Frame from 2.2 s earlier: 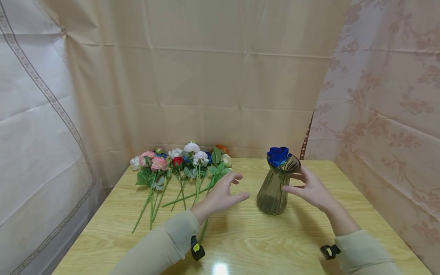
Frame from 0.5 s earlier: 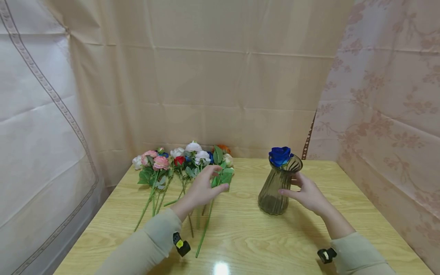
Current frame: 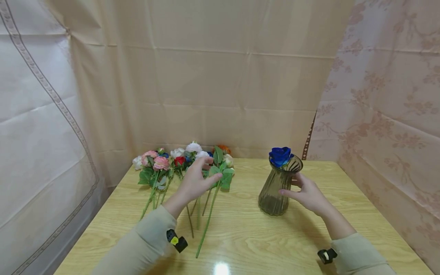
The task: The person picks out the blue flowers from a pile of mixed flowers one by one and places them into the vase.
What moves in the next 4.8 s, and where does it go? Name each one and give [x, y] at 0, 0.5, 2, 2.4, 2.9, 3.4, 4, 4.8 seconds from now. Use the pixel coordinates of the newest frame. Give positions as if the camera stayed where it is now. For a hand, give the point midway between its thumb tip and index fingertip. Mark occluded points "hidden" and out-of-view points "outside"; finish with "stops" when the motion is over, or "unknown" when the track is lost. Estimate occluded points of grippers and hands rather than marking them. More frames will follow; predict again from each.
white flower sprig with two blooms: [197, 157] [197, 157] [197, 157] [197, 157] [199, 169] [199, 170] [200, 170] [200, 164]
left hand: [219, 167] [211, 164] [203, 189] [200, 193] [200, 197] [200, 198] [198, 198] [196, 192]

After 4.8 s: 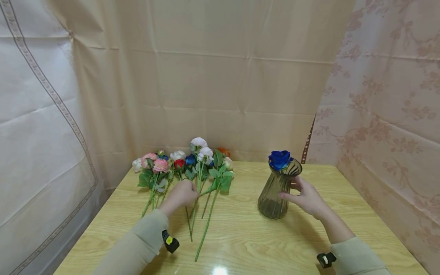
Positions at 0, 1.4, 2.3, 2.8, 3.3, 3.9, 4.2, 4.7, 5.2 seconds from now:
white flower sprig with two blooms: [201, 166] [223, 161] [234, 170] [233, 176] [236, 181] stops
left hand: [195, 194] [216, 195] [222, 201] [221, 203] [222, 207] [226, 207] [227, 204] [226, 193] [220, 184]

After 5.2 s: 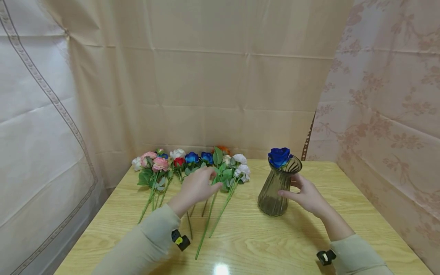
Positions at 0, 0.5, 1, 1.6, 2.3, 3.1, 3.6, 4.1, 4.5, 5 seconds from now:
red rose: [179, 163] [179, 163] [179, 163] [179, 163] [179, 163] [179, 162] [179, 162] [179, 159] [178, 149] [181, 137]
left hand: [220, 182] [210, 173] [197, 172] [188, 181] [186, 195] [184, 197] [184, 196] [181, 192] [177, 187] [179, 180]

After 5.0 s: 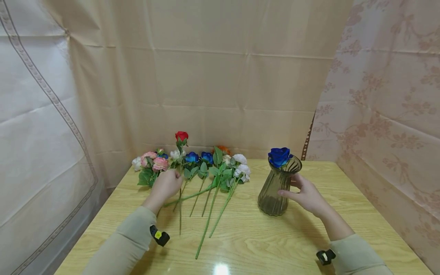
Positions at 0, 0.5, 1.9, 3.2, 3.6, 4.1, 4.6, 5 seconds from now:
red rose: [181, 137] [195, 133] [230, 151] [228, 154] stops
left hand: [179, 180] [191, 178] [218, 192] [218, 186] [217, 179] [208, 178] [200, 179] [193, 185]

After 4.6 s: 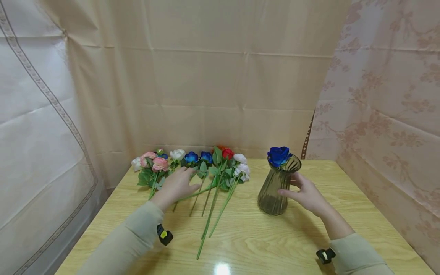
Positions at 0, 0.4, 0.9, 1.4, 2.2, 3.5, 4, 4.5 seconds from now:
leafy green flower stem: [193, 195] [193, 195] [193, 195] [193, 196] [193, 195] [204, 209] stops
left hand: [199, 179] [193, 185] [189, 193] [186, 199] [186, 197] [200, 213] [201, 208] [202, 195]

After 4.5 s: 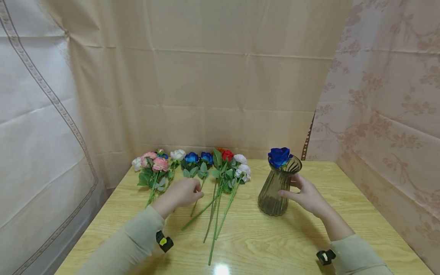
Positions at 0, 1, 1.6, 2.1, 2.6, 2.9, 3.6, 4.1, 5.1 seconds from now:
blue rose: [207, 157] [207, 157] [207, 157] [207, 157] [207, 157] [207, 157] [206, 157] [205, 158] [210, 136]
left hand: [203, 195] [202, 175] [201, 178] [205, 184] [201, 193] [198, 192] [195, 189] [194, 189] [201, 180]

